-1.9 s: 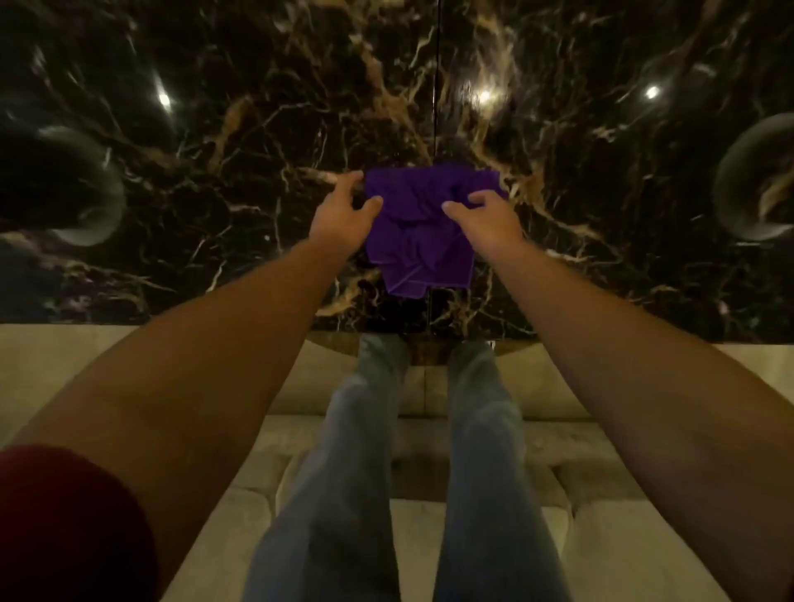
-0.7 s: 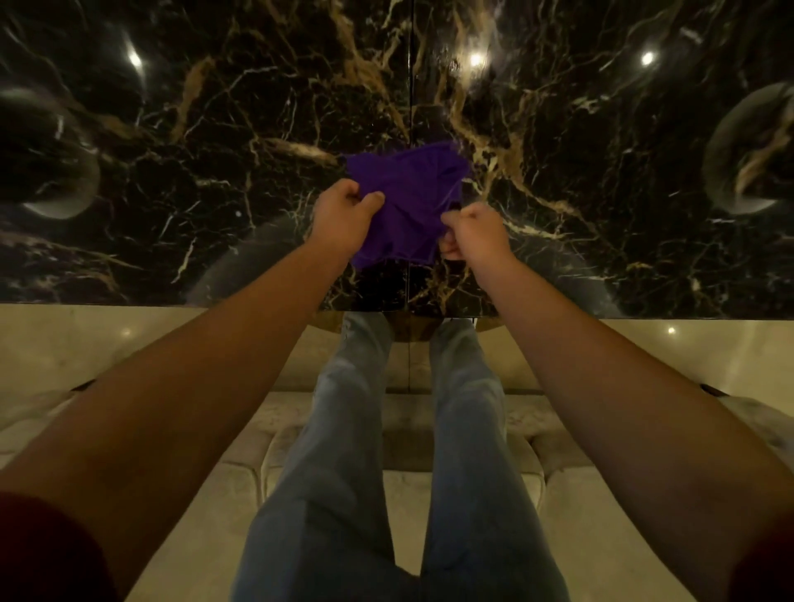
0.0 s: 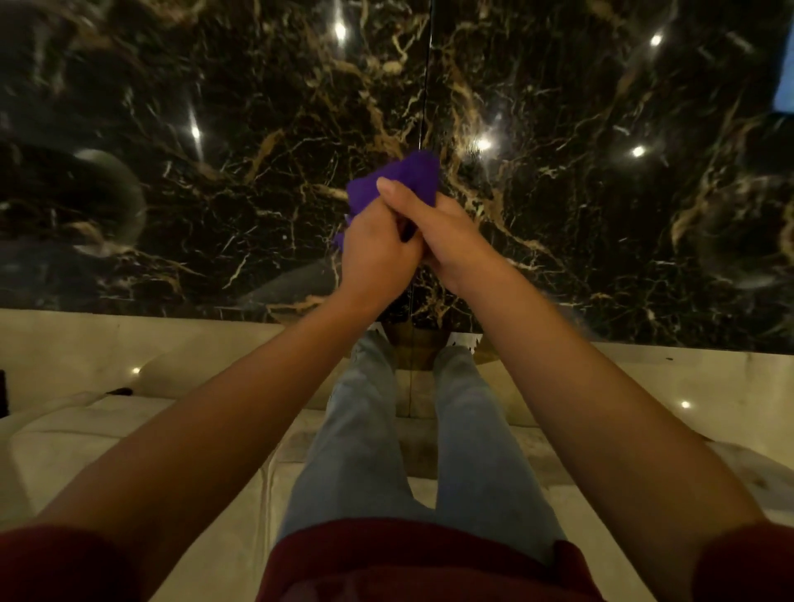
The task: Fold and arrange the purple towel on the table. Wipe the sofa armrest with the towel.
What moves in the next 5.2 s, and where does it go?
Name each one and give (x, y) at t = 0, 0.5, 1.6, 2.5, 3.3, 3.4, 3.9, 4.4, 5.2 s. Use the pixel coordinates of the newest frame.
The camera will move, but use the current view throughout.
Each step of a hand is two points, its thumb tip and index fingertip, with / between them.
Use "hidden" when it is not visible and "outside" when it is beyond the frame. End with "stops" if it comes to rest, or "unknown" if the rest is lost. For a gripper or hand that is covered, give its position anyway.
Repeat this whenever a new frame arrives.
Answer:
purple towel: (397, 192) (416, 231) (426, 236) (514, 313) outside outside outside outside outside
left hand: (421, 219)/(419, 204) (350, 214)/(364, 216) (419, 226)/(410, 205) (551, 274)/(549, 269) outside outside outside outside outside
right hand: (385, 189)/(381, 198) (423, 192)/(424, 188) (445, 188)/(442, 182) (594, 283)/(555, 267) outside outside outside outside outside

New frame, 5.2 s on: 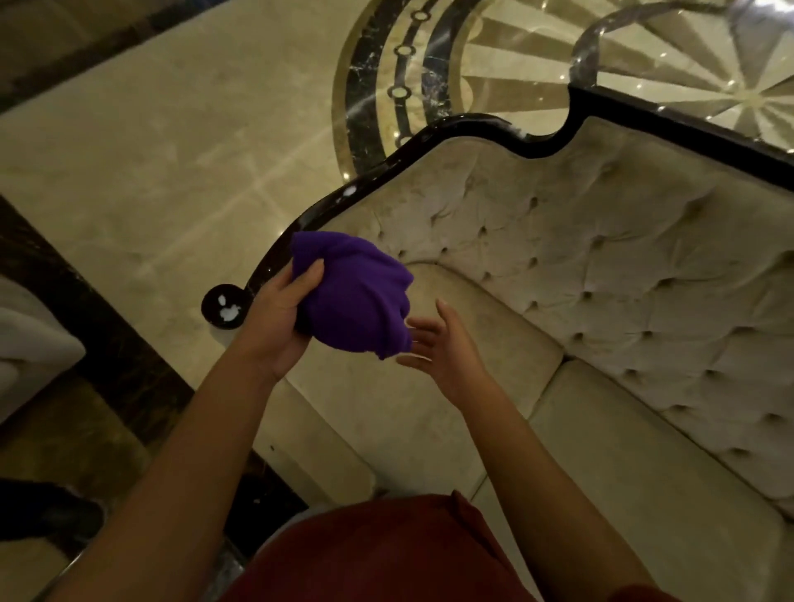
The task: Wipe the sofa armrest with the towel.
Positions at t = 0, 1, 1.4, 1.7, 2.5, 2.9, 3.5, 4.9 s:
purple towel: (354, 293) (344, 264) (265, 241) (218, 253) (215, 276) (219, 288) (237, 285) (225, 293)
left hand: (322, 261)/(330, 242) (302, 215)/(319, 218) (247, 211)/(260, 207) (182, 221)/(199, 221) (221, 335)/(188, 307) (234, 338)/(206, 311) (245, 338)/(207, 317) (233, 329)/(211, 312)
right hand: (435, 303)/(408, 327) (353, 233)/(362, 240) (278, 218)/(285, 218) (221, 248)/(246, 241) (224, 285)/(216, 263) (200, 301)/(217, 278) (232, 292)/(232, 280) (211, 307)/(214, 290)

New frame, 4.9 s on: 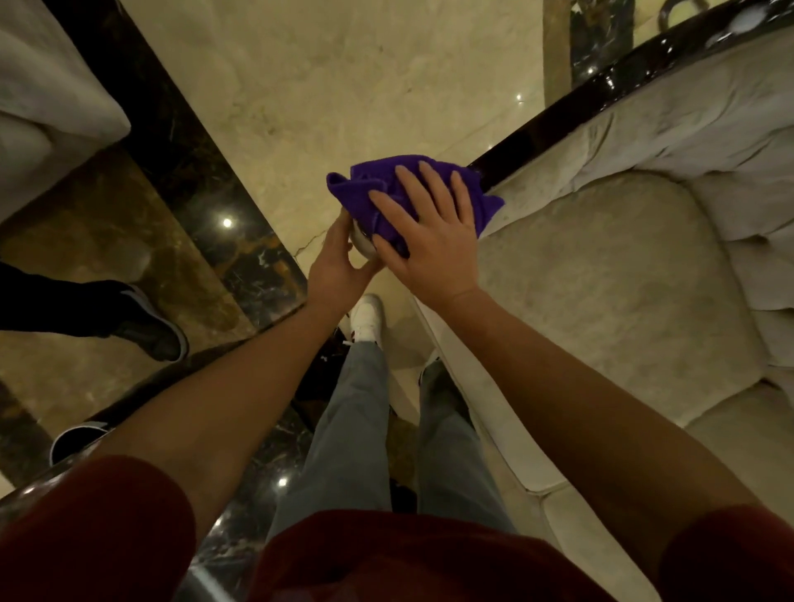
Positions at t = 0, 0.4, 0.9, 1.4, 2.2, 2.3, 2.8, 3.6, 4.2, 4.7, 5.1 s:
purple towel: (407, 201) (453, 175) (498, 147) (523, 127) (649, 27) (655, 28) (718, 8) (726, 3) outside outside outside
left hand: (389, 250)/(354, 202) (391, 246)/(350, 193) (424, 216)/(378, 162) (448, 179)/(420, 123) (505, 129)/(464, 109) (502, 133)/(464, 104) (629, 42)/(584, 39) (682, 31)/outside (718, 46)/(652, 6) outside outside
right hand: (380, 225)/(386, 186) (435, 194)/(440, 171) (467, 146)/(480, 135) (501, 138)/(511, 114) (637, 24)/(649, 8) (646, 21)/(655, 6) outside outside outside outside outside

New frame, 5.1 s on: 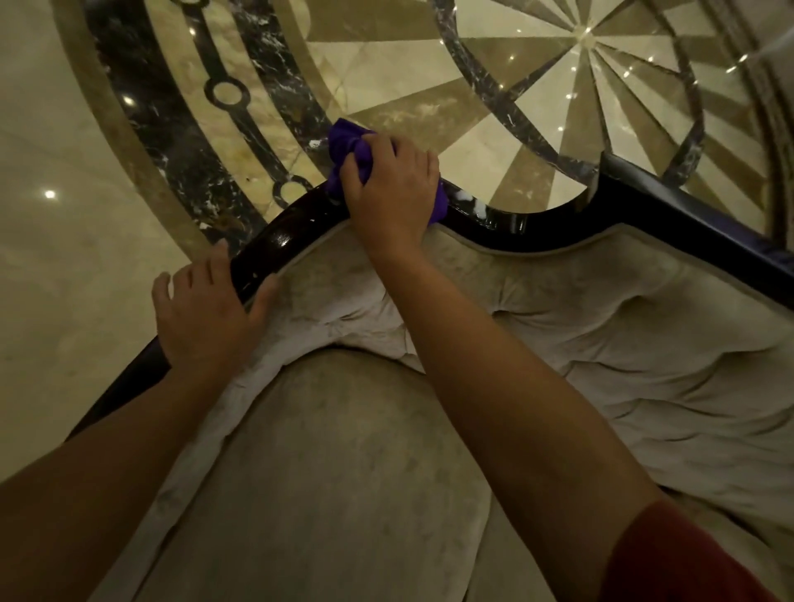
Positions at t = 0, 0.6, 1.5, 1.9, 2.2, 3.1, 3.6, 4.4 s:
purple towel: (378, 171) (404, 180) (448, 181) (480, 195) (527, 211) (644, 171) (716, 265) outside
left hand: (267, 274)/(215, 250) (325, 180)/(301, 178) (323, 180)/(298, 193) (414, 211)/(404, 156) (412, 229)/(407, 155) (417, 235)/(409, 155) (489, 271)/(480, 189) outside
right hand: (356, 152)/(373, 140) (371, 161)/(376, 138) (438, 185)/(444, 151) (466, 201)/(475, 185) (492, 218)/(510, 209) (580, 205)/(573, 159) (685, 237)/(726, 210) outside

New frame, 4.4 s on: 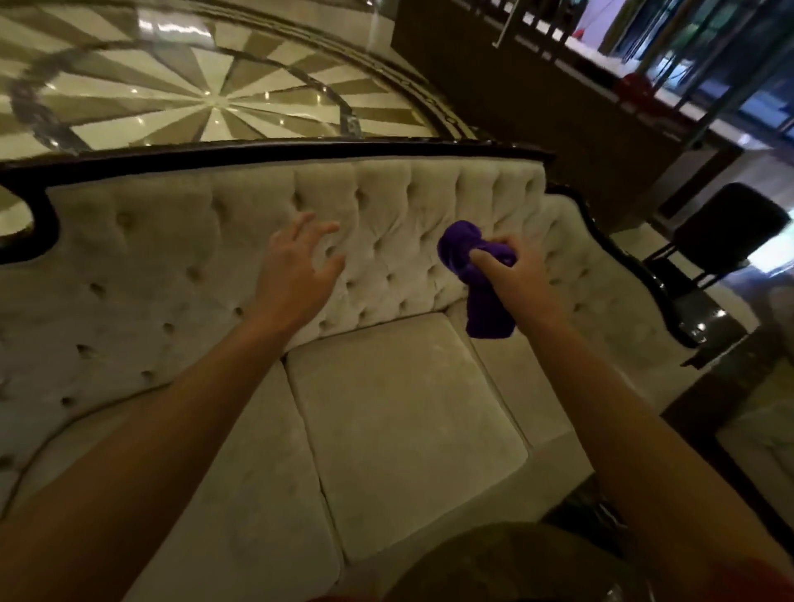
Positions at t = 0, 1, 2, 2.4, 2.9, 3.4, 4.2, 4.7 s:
purple towel: (479, 276) (657, 265) (602, 213) (572, 163) (541, 161) (535, 178) (560, 180) (575, 191)
left hand: (341, 253)/(336, 227) (592, 209)/(585, 194) (571, 155)/(560, 146) (544, 146)/(532, 153) (544, 143)/(537, 152) (544, 144)/(534, 152) (544, 144)/(534, 154) (552, 147)/(539, 150)
right hand: (469, 254)/(480, 251) (657, 247)/(662, 245) (604, 199)/(604, 202) (576, 153)/(575, 154) (551, 152)/(540, 153) (537, 175)/(533, 177) (560, 177)/(558, 176) (578, 189)/(577, 187)

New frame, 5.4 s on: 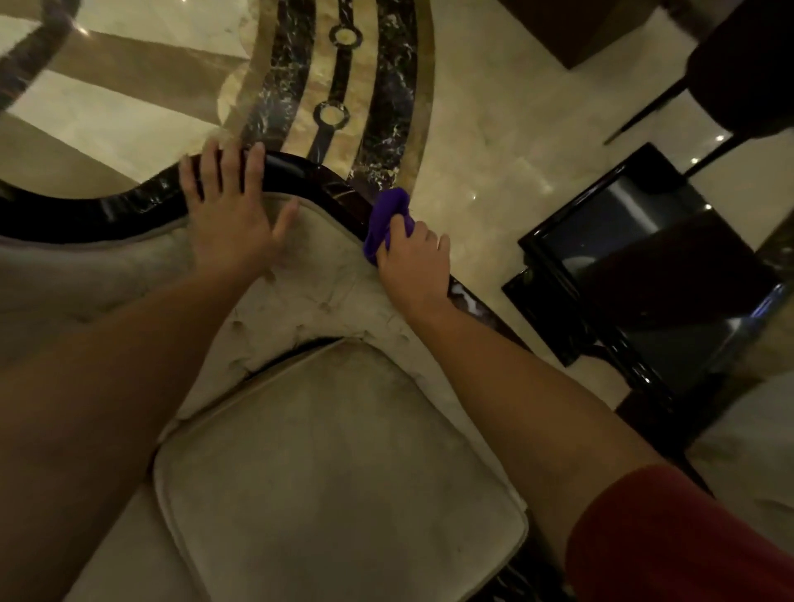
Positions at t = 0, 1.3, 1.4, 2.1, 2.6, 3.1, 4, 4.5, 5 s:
purple towel: (391, 226) (560, 406) (559, 410) (582, 443) (600, 470) (632, 485) outside outside outside
left hand: (292, 198)/(253, 149) (556, 325)/(518, 305) (555, 330)/(513, 311) (544, 330)/(508, 319) (596, 415)/(559, 388) (589, 416)/(552, 392) (580, 545)/(567, 508) outside outside
right hand: (386, 242)/(402, 220) (560, 410)/(565, 391) (562, 416)/(567, 398) (583, 447)/(592, 423) (594, 480)/(603, 455) (624, 487)/(640, 469) outside outside unknown

